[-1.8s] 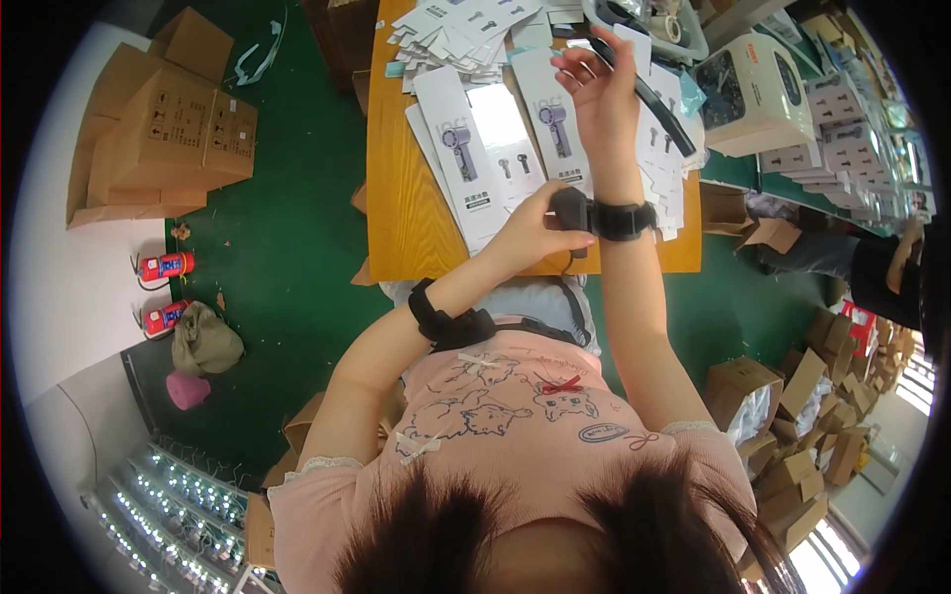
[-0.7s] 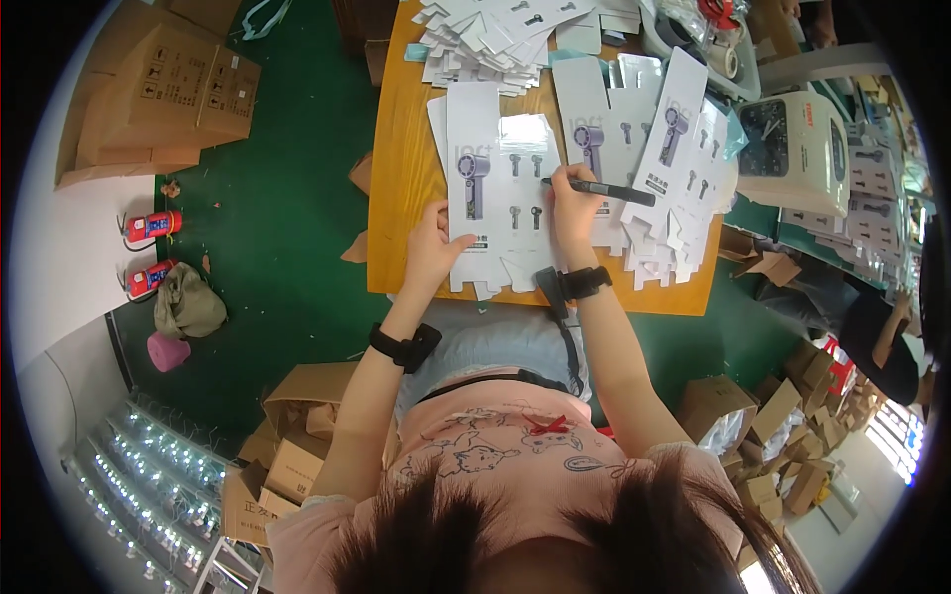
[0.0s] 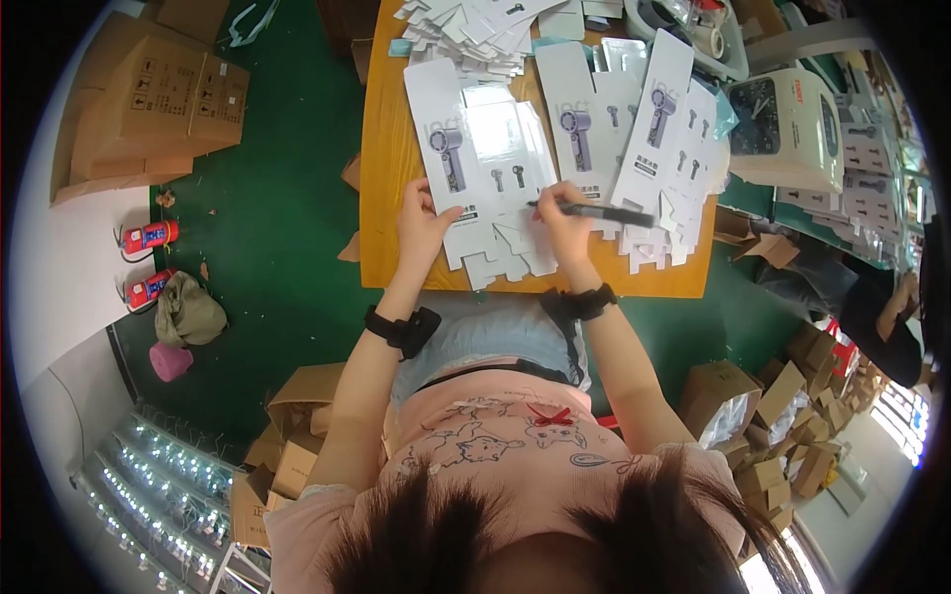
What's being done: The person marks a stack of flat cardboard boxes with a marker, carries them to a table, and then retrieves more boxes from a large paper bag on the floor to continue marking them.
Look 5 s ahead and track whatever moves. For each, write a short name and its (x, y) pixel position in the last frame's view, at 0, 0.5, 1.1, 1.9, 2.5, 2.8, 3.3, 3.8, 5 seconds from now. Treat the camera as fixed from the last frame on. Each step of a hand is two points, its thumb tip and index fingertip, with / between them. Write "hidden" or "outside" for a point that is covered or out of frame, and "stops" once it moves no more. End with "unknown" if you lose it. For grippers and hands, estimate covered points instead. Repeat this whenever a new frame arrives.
black marker pen: (602, 212) (583, 215) (697, 288) (583, 184) (565, 251) (692, 302) (663, 266) (587, 198) (577, 252)
flat white printed box: (478, 166) (478, 171) (676, 161) (676, 161) (676, 161) (676, 161) hidden hidden hidden
flat white printed box: hidden hidden (481, 184) (483, 190) (483, 191) (499, 175) (662, 142) stops
flat white printed box: hidden hidden hidden hidden hidden hidden (501, 184) (487, 202) (487, 200)
left hand: (457, 209)/(434, 184) (461, 212)/(438, 186) (500, 190)/(465, 152) (464, 224)/(437, 182) (463, 224)/(436, 184) (488, 204)/(474, 172) (481, 193)/(448, 159) (471, 215)/(438, 182) (467, 213)/(437, 182)
right hand: (540, 194)/(540, 202) (534, 203)/(536, 209) (662, 235)/(657, 242) (535, 168)/(537, 176) (519, 237)/(525, 239) (651, 254)/(647, 259) (619, 216)/(618, 222) (536, 177)/(539, 185) (532, 246)/(538, 248)

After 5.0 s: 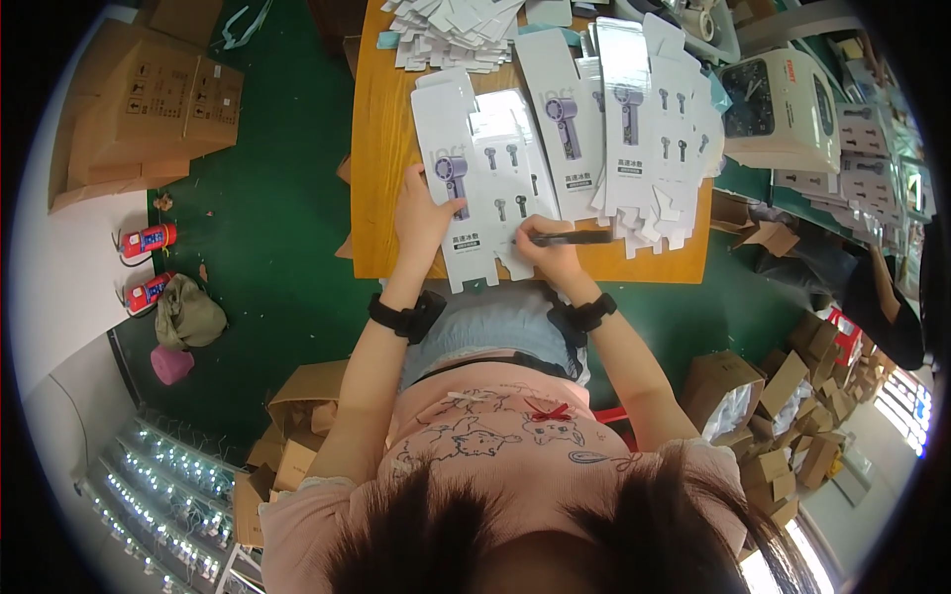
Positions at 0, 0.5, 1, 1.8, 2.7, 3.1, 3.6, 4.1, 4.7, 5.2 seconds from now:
black marker pen: (568, 238) (734, 321) (588, 199) (567, 226) (699, 285) (692, 279) (548, 184) (560, 196) (591, 238) (710, 296)
flat white printed box: (475, 189) (660, 135) (670, 136) (670, 136) (670, 136) hidden hidden hidden hidden hidden
flat white printed box: hidden (473, 161) (465, 192) (463, 194) (512, 134) (679, 126) (679, 126) (679, 126) (679, 126) hidden
flat white printed box: hidden hidden hidden hidden hidden (473, 174) (453, 192) (454, 194) (465, 205) (651, 123)
left hand: (456, 203)/(426, 173) (574, 147)/(545, 107) (459, 216)/(411, 173) (461, 218)/(412, 176) (502, 162)/(472, 122) (482, 195)/(437, 149) (458, 217)/(403, 165) (458, 216)/(405, 165) (440, 206)/(405, 171) (543, 153)/(500, 109)
right hand: (523, 233)/(528, 235) (727, 264)/(720, 265) (530, 176)/(531, 181) (513, 213)/(515, 217) (665, 231)/(659, 236) (661, 222)/(655, 227) (497, 169)/(500, 175) (501, 185)/(504, 191) (530, 230)/(530, 234) (682, 235)/(676, 241)

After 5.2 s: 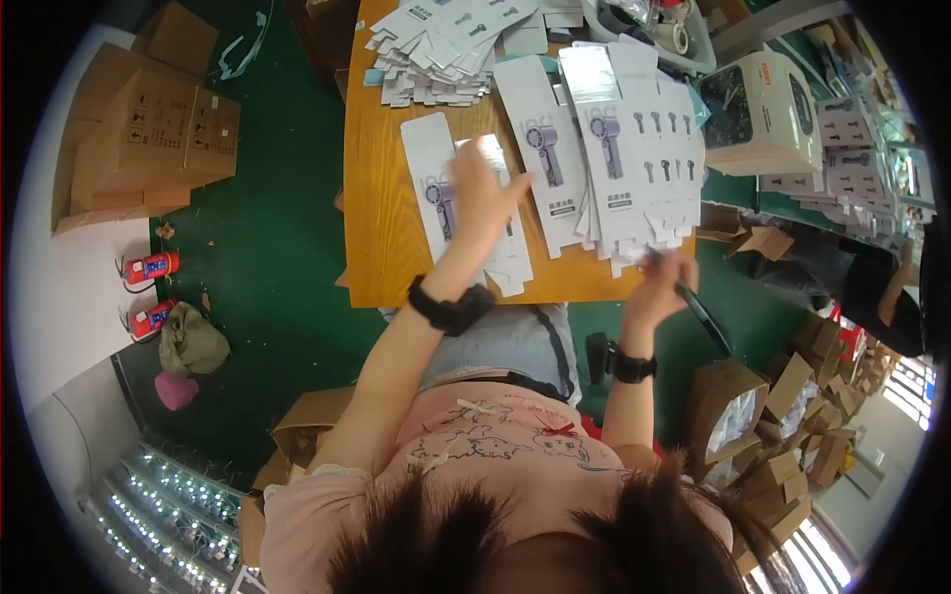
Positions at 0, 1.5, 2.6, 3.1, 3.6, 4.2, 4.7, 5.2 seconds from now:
black marker pen: (697, 307) (534, 261) (718, 241) (671, 194) (637, 235) (660, 229) (677, 260) (672, 240)
flat white printed box: (449, 205) (448, 216) (576, 140) (597, 154) (588, 171) (610, 186) (659, 173) (629, 171)
stack of flat white printed boxes: (612, 160) (612, 160) (612, 160) (596, 151) (572, 171) (585, 183) (623, 128) (596, 138)
left hand: (528, 179)/(486, 138) (433, 238)/(400, 202) (519, 123)/(503, 90) (558, 165)/(550, 146) (545, 184)/(543, 164) (570, 198)/(567, 169) (610, 203)/(607, 138) (591, 183)/(590, 145)
right hand: (667, 250)/(661, 256) (488, 259)/(491, 261) (721, 205)/(721, 197) (666, 182)/(689, 172) (637, 215)/(660, 199) (646, 211)/(661, 196) (660, 230)/(717, 204) (645, 218)/(695, 177)

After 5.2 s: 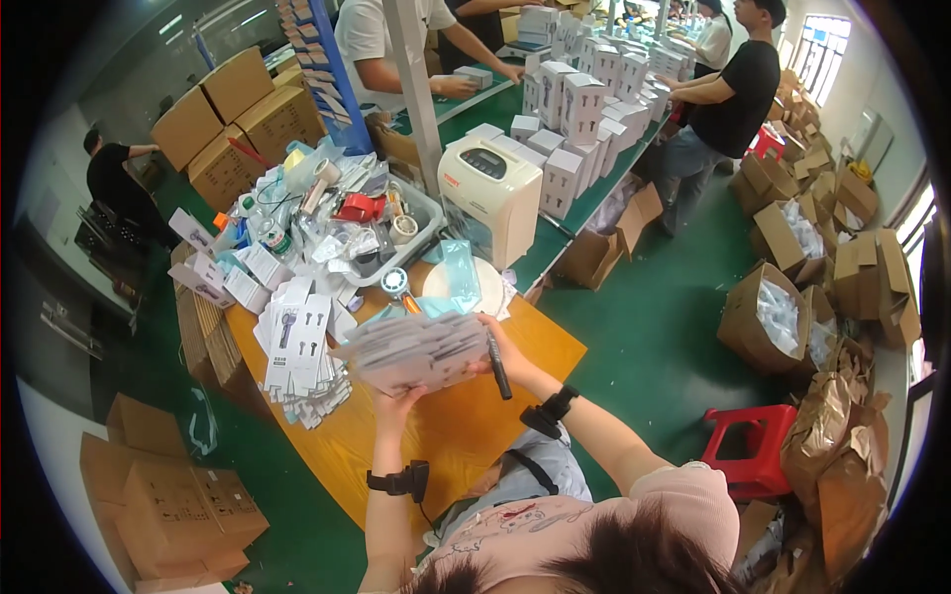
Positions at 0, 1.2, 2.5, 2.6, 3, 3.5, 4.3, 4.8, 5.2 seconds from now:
black marker pen: (496, 364) (518, 380) (513, 384) (509, 377) (601, 392) (733, 281) (775, 230) (775, 242) hidden
flat white printed box: (421, 371) (454, 395) hidden hidden (535, 406) (716, 235) (708, 75) (672, 42) (658, 79)
stack of flat white printed boxes: (419, 353) (452, 357) (434, 403) (427, 387) (524, 411) (698, 251) (701, 82) (669, 43) (657, 82)
left hand: (425, 388)/(408, 369) (464, 410)/(421, 381) (459, 432)/(441, 423) (462, 426)/(441, 415) (550, 445)/(509, 418) (699, 275)/(667, 254) (694, 94)/(674, 87) (664, 51)/(646, 49) (648, 89)/(636, 92)
right hand: (467, 374)/(471, 318) (482, 391)/(490, 337) (477, 400)/(465, 363) (478, 396)/(470, 359) (571, 406)/(569, 373) (712, 275)/(713, 265) (770, 223)/(764, 225) (772, 241)/(771, 244) (765, 165)/(760, 167)

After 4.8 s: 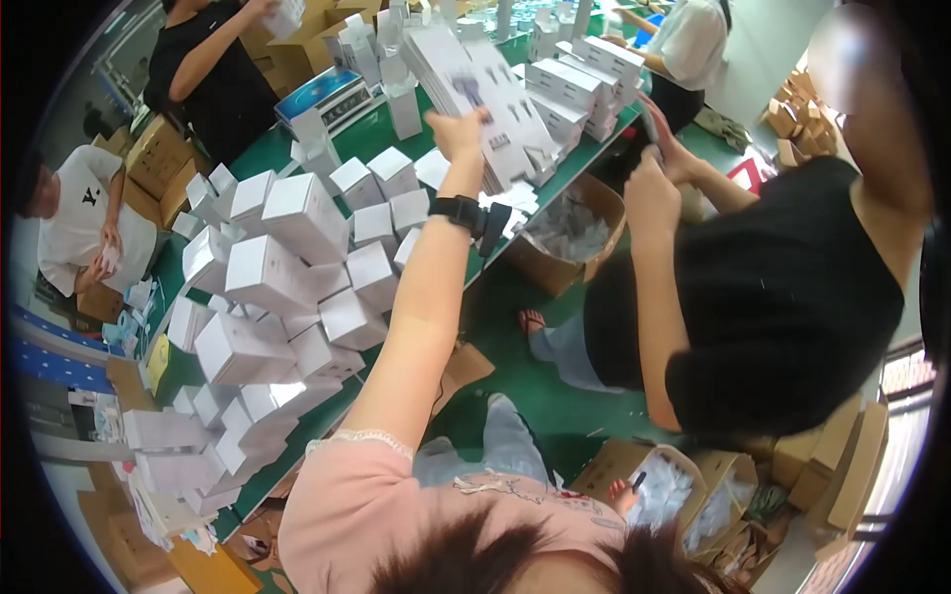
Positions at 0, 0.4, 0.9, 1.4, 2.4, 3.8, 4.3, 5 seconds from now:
black marker pen: (636, 484) hidden hidden hidden (217, 590) hidden outside (281, 528)
flat white printed box: (483, 104) (485, 173) (459, 190) hidden hidden hidden hidden hidden
stack of flat white printed boxes: (483, 104) (485, 175) (460, 193) hidden hidden hidden hidden hidden
large brown paper bag: hidden hidden hidden (287, 536) (287, 536) (279, 513) (264, 533) (280, 523)
left hand: (487, 115)/(444, 114) (477, 182)/(453, 188) (577, 346)/(578, 319) (399, 548)/(385, 548) outside (273, 521)/(273, 518) (217, 520)/(217, 518) (268, 520)/(264, 518)
right hand: (632, 481)/(628, 484) (680, 382)/(668, 380) (600, 394)/(602, 391) (485, 402)/(485, 398) (209, 587)/(203, 585) outside outside (276, 522)/(265, 519)

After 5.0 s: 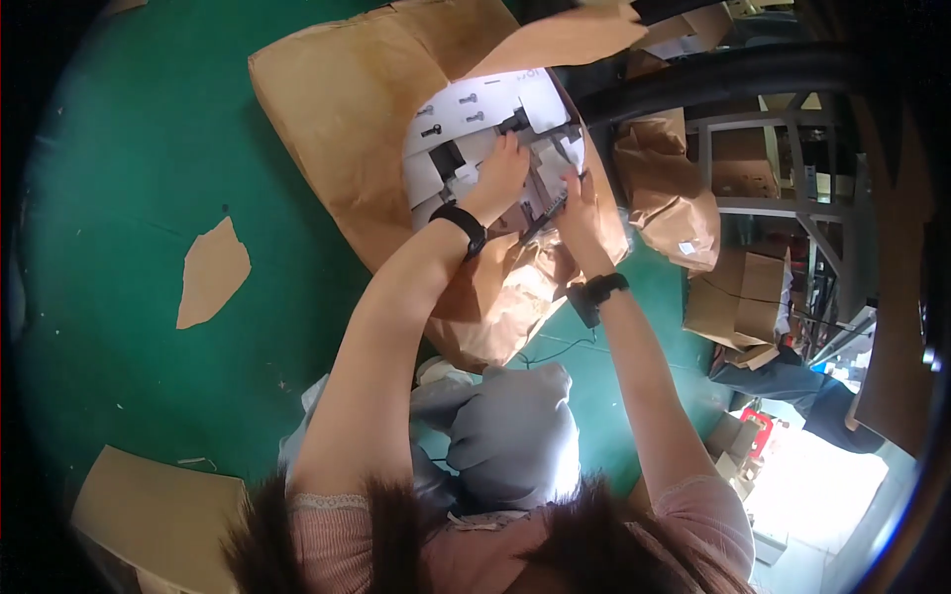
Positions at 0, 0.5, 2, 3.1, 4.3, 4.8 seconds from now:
black marker pen: (544, 220) (593, 239) (605, 240) (598, 209) (622, 264) (709, 429)
large brown paper bag: (438, 178) (452, 178) (458, 196) (454, 198) (438, 166) (438, 166)
bundle of flat white printed boxes: (528, 186) (495, 192) (501, 215) (536, 179) hidden hidden
left hand: (518, 168)/(522, 156) (565, 180)/(562, 170) (583, 201)/(604, 215) (533, 189)/(495, 177) unknown
right hand: (564, 207)/(568, 176) (599, 227)/(606, 205) (596, 218)/(612, 207) (602, 206)/(612, 187) (627, 232)/(628, 221) (709, 435)/(708, 420)

